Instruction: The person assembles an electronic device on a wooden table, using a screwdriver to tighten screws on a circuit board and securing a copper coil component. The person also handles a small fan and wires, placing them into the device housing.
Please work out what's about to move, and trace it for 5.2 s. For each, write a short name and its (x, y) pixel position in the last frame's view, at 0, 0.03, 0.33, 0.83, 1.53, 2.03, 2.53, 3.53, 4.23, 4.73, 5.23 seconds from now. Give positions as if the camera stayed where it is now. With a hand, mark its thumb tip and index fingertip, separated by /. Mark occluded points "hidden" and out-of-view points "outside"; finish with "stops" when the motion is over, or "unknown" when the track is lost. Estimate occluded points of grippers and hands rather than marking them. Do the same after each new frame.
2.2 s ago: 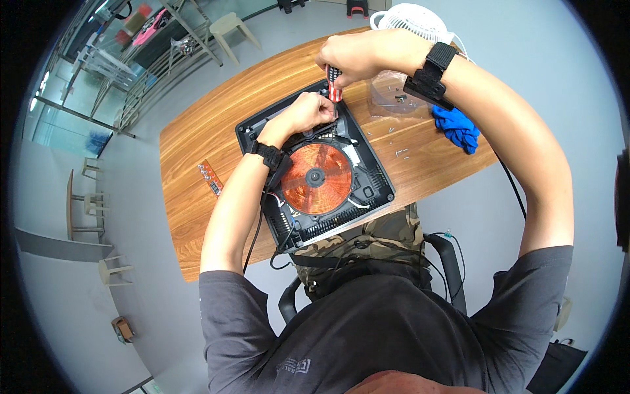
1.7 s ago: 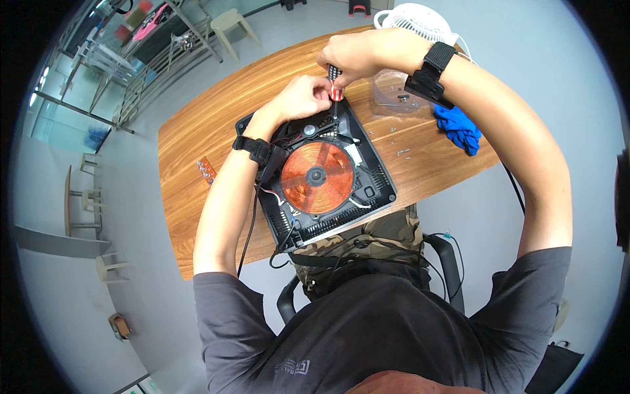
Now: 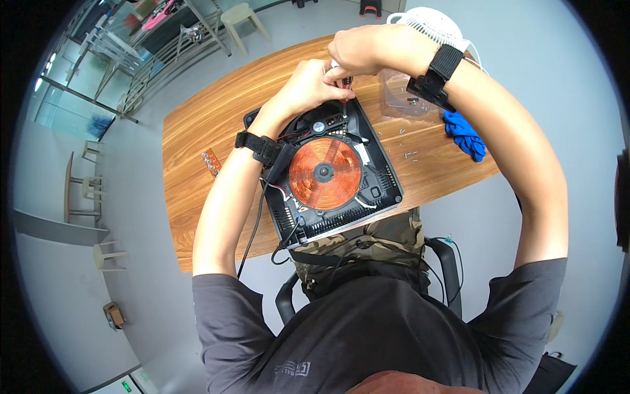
screwdriver with stars-and-stripes handle: (345, 86) (346, 85) (341, 85) (348, 85) (344, 83) (338, 83) (342, 84) (434, 102) (427, 105) (356, 86) (279, 96)
left hand: (351, 96)/(341, 87) (351, 97)/(341, 87) (345, 97)/(341, 87) (351, 96)/(336, 86) (347, 92)/(339, 84) (345, 96)/(337, 90) (349, 98)/(342, 90) (373, 127)/(374, 123) (377, 123)/(377, 124) (305, 115)/(304, 114) (282, 127)/(281, 123)
right hand: (335, 79)/(350, 66) (335, 78)/(349, 64) (337, 81)/(333, 63) (339, 81)/(352, 66) (339, 78)/(335, 62) (341, 84)/(343, 65) (339, 85)/(361, 74) (432, 95)/(434, 79) (426, 97)/(431, 81) (348, 78)/(353, 58) (271, 92)/(278, 70)

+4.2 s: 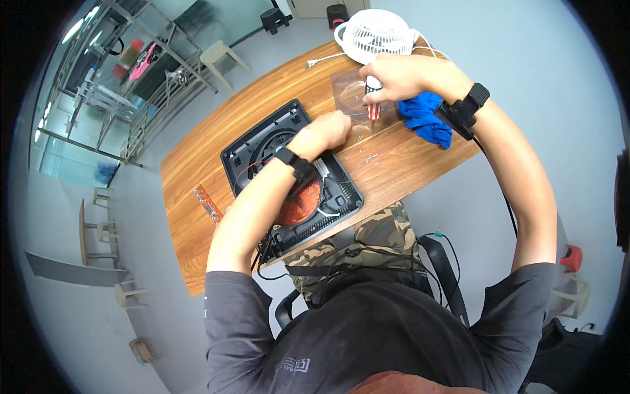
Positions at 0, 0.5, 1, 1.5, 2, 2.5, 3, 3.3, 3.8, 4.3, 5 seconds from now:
screwdriver with stars-and-stripes handle: (373, 106) (296, 108) (236, 132) (233, 133) (237, 132) (237, 132) (236, 128) (237, 128) (238, 128) (239, 127) (238, 134)
left hand: (343, 134)/(344, 135) (272, 140)/(272, 140) (255, 155)/(254, 151) (261, 154)/(259, 151) (261, 154)/(259, 151) (257, 154)/(257, 151) (255, 152)/(255, 144) (257, 152)/(256, 144) (256, 151)/(258, 147) (257, 153)/(259, 150) (260, 156)/(262, 151)
right hand: (368, 100)/(374, 82) (285, 104)/(291, 84) (227, 130)/(232, 110) (223, 129)/(229, 109) (225, 131)/(231, 110) (225, 130)/(232, 108) (224, 127)/(235, 103) (223, 127)/(235, 104) (225, 127)/(237, 103) (225, 127)/(239, 103) (221, 136)/(234, 111)

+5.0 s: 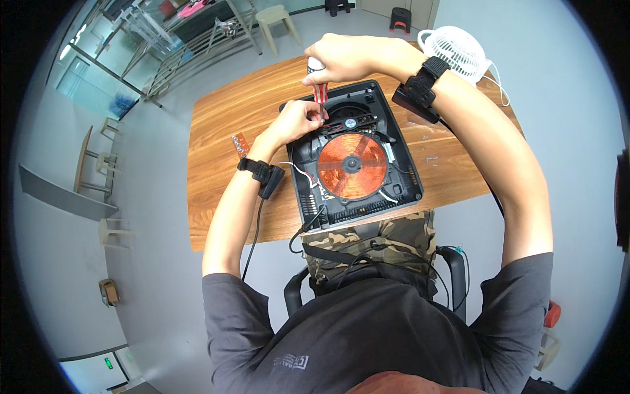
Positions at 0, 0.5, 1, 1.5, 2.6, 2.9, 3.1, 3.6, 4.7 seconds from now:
left hand: (320, 123)/(323, 118) (317, 124)/(323, 122) (316, 123)/(325, 122) (317, 123)/(324, 122) (319, 113)/(319, 107) (324, 106)/(320, 101) stops
right hand: (304, 86)/(320, 66) (301, 91)/(318, 72) (301, 93)/(316, 75) (301, 96)/(316, 77) (296, 98)/(321, 81) (299, 95)/(311, 73) (306, 89)/(307, 74) (298, 91)/(314, 74) (306, 93)/(317, 77)

